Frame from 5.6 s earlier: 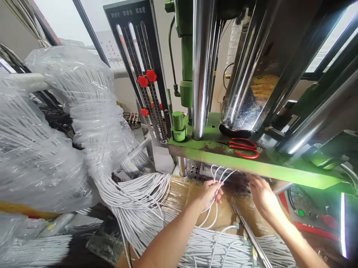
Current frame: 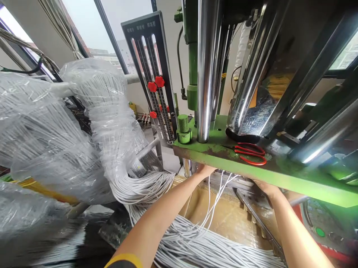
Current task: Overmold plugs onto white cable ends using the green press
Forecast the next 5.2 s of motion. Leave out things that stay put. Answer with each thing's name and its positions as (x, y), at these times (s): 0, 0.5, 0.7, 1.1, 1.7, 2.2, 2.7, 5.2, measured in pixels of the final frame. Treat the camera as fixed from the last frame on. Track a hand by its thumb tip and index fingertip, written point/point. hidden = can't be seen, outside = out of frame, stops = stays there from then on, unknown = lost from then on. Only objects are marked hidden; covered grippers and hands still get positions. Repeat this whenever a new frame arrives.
small bunch of white cables: (218, 216) (217, 197) (216, 198) (214, 202) (216, 200) (213, 203) (215, 198) (216, 200)

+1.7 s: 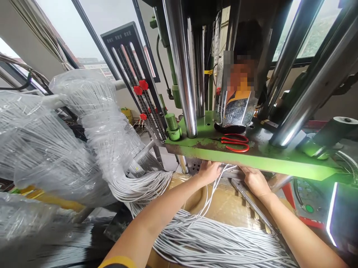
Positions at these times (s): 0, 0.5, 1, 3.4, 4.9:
left hand: (221, 168)/(221, 167) (226, 173)/(224, 175) (225, 169)/(223, 170) unknown
right hand: (248, 173)/(239, 167) (243, 171)/(232, 164) (244, 172)/(240, 169) unknown

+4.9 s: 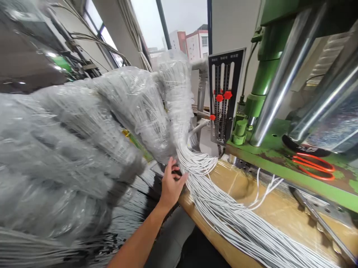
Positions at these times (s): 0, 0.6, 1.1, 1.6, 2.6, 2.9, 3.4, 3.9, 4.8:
long metal fixture bar: (324, 226) (336, 237) (333, 223) (341, 233) (341, 233) (341, 233) (325, 225) (318, 230) (303, 239)
small bunch of white cables: hidden hidden hidden (294, 235) outside outside outside (256, 263) (257, 260)
left hand: (186, 175)/(176, 160) (272, 257)/(286, 245) (284, 233)/(284, 237) (295, 235)/(286, 240) outside outside outside outside outside

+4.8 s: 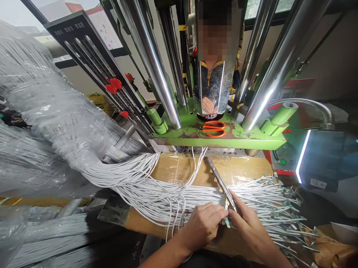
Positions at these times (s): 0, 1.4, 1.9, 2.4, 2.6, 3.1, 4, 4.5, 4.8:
long metal fixture bar: (223, 186) (224, 187) (225, 188) (224, 188) (224, 187) (225, 187) (225, 187) (230, 188) (232, 188)
small bunch of white cables: (199, 227) (200, 231) (201, 232) (203, 228) (201, 228) (197, 222) (198, 222) (200, 220) (202, 217)
left hand: (219, 218)/(230, 214) (214, 202)/(225, 198) (216, 195)/(219, 192) (207, 185)/(210, 188) (203, 185)/(203, 188) (213, 187)/(219, 188) (213, 185)/(219, 185) (200, 175)/(199, 166) (213, 176)/(218, 172)

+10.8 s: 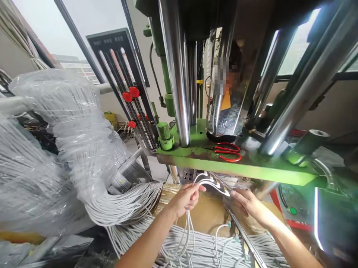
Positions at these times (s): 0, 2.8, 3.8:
long metal fixture bar: (223, 188) (259, 227) (252, 219)
small bunch of white cables: (191, 194) (219, 248) (186, 219)
left hand: (201, 184)/(205, 191) (240, 257)/(243, 265) (190, 217)/(190, 217)
right hand: (233, 192)/(240, 205) (283, 261)/(277, 259) outside/(273, 253)

